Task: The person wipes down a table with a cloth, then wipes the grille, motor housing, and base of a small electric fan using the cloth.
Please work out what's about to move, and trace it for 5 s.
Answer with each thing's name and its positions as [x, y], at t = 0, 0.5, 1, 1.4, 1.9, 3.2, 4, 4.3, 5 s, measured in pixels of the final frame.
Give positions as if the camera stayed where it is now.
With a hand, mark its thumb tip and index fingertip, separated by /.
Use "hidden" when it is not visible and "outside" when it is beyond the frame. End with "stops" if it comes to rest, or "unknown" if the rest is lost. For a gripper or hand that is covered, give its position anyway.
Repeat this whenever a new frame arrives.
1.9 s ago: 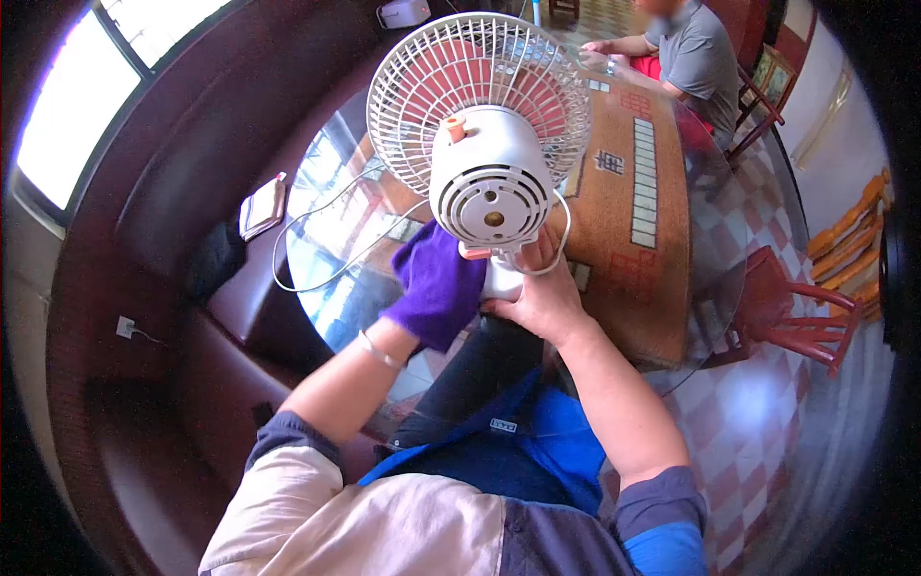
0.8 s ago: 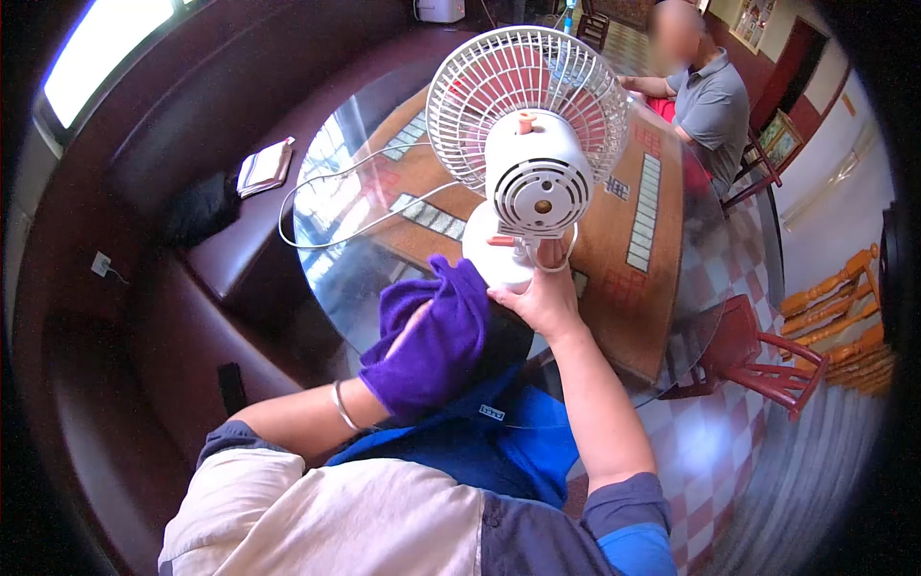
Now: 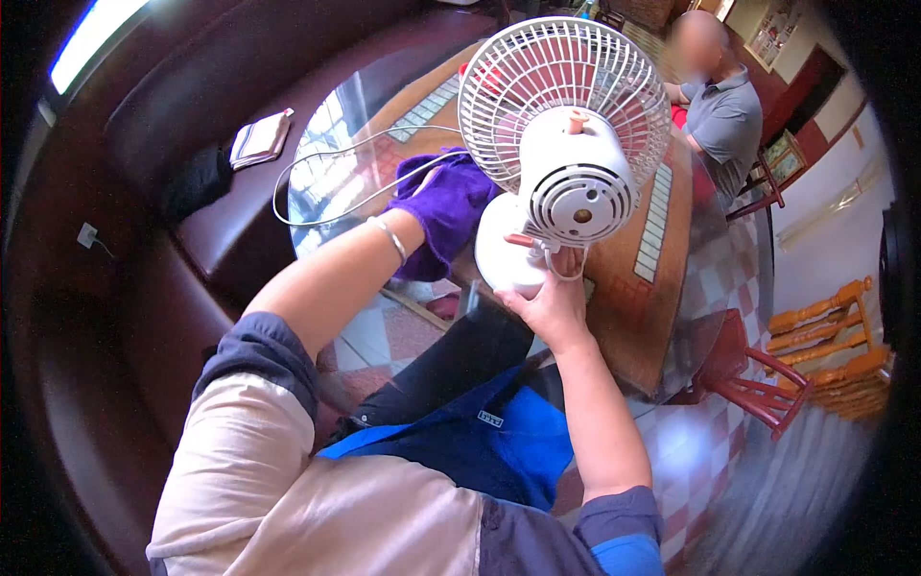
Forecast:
purple cloth: [446, 209] [447, 183] [425, 325] [373, 306] [419, 194] [385, 282] [479, 252] [477, 257] [461, 262]
small white electric fan: [567, 166] [574, 171] [569, 162] [569, 164] [545, 168] [548, 167] [581, 168] [584, 168] [588, 173]
left hand: [494, 202]/[501, 183] [512, 179]/[517, 161] [433, 298]/[463, 279] [429, 281]/[424, 260] [474, 180]/[474, 163] [438, 270]/[438, 265] [533, 206]/[535, 190] [522, 225]/[524, 214] [511, 251]/[518, 224]
right hand: [503, 296]/[531, 232] [499, 288]/[515, 235] [497, 294]/[519, 237] [505, 292]/[542, 232] [527, 310]/[562, 236] [594, 274]/[610, 244] [522, 300]/[553, 245] [520, 297]/[557, 244] [516, 296]/[559, 237]

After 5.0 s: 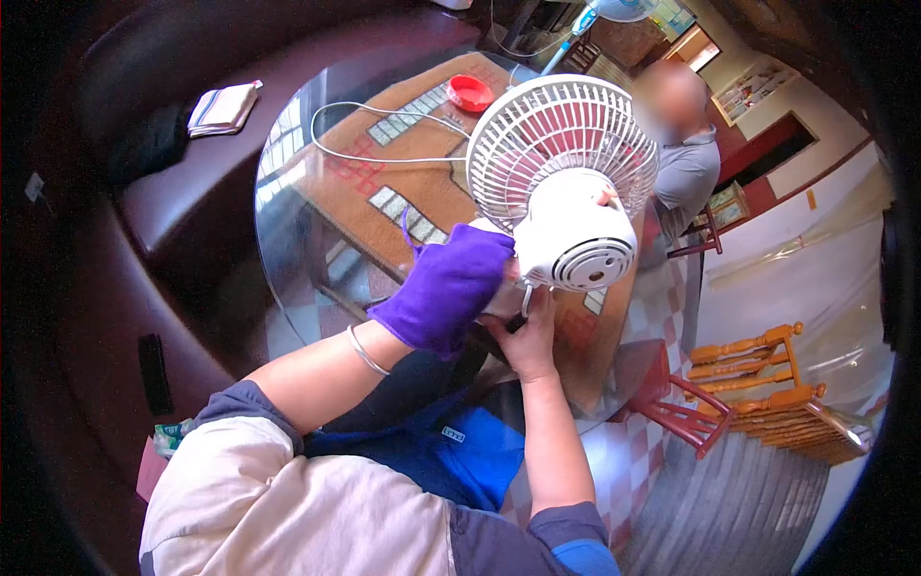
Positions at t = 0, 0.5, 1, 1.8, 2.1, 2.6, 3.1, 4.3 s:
purple cloth: [449, 288] [446, 285] [442, 286] [446, 286] [503, 249] [508, 276] [601, 258] [439, 240]
small white electric fan: [564, 213] [564, 210] [561, 207] [543, 203] [533, 197] [523, 193] [526, 181] [530, 198]
left hand: [499, 284]/[510, 260] [489, 278]/[500, 261] [496, 272]/[504, 259] [494, 278]/[494, 258] [554, 246]/[569, 210] [555, 280]/[583, 231] [613, 268]/[613, 245] [425, 210]/[456, 181]

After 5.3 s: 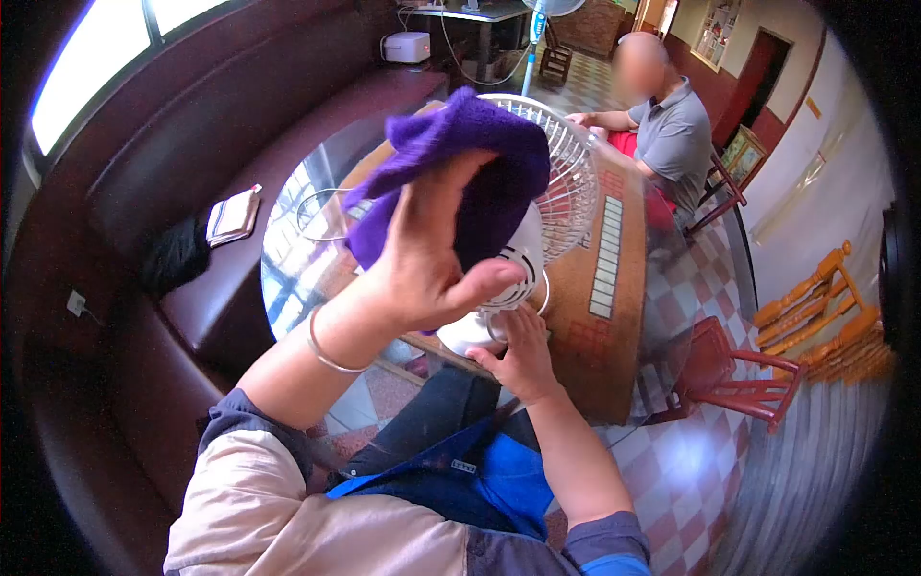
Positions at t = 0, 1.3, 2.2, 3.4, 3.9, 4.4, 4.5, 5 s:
purple cloth: [468, 180] [418, 304] [440, 325] [409, 295] [409, 334] [335, 371] [358, 363] [358, 307]
left hand: [510, 278]/[481, 166] [410, 290]/[433, 286] [444, 292]/[445, 270] [400, 284]/[429, 279] [404, 297]/[446, 290] [337, 331]/[343, 278] [351, 308]/[362, 283] [324, 253]/[331, 253]

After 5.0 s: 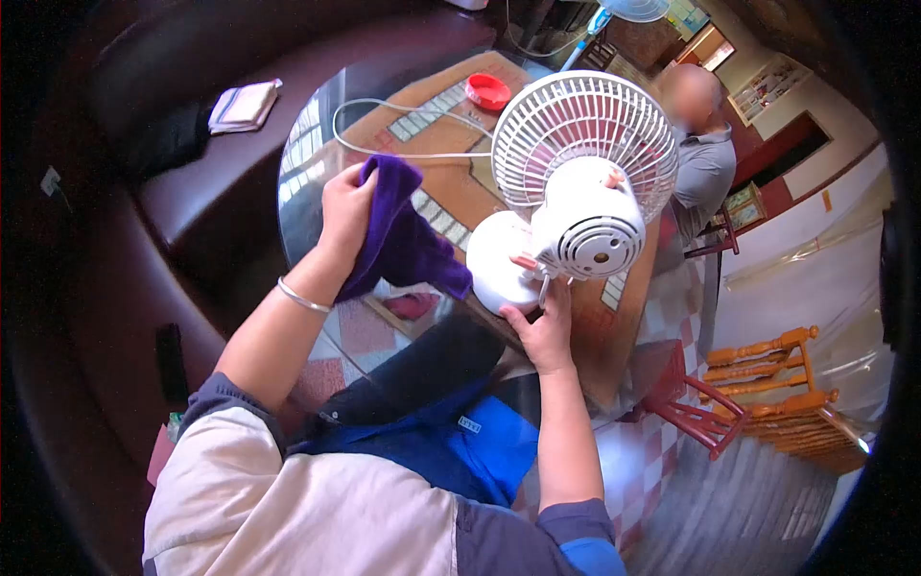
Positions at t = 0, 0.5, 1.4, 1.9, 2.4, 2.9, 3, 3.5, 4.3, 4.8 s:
purple cloth: [400, 233] [445, 206] [461, 210] [462, 207] [464, 199] [465, 191] [468, 186] [483, 201] [479, 207] [479, 207]
small white electric fan: [580, 204] [588, 206] [602, 209] stops
left hand: [381, 164]/[384, 167] [410, 158]/[461, 163] [484, 202]/[491, 197] [497, 192]/[500, 182] [495, 190]/[498, 194] [494, 192]/[499, 186] [495, 190]/[500, 183] [516, 200]/[524, 201] [510, 208]/[519, 199] [509, 198]/[524, 202]
right hand: [501, 306]/[528, 268] [495, 310]/[532, 259] [599, 232]/[593, 217] [592, 244]/[582, 228] [578, 241]/[586, 235] [580, 252]/[588, 238] [580, 252]/[589, 238] [586, 248]/[591, 237] [573, 250]/[586, 233] [570, 249]/[597, 232]

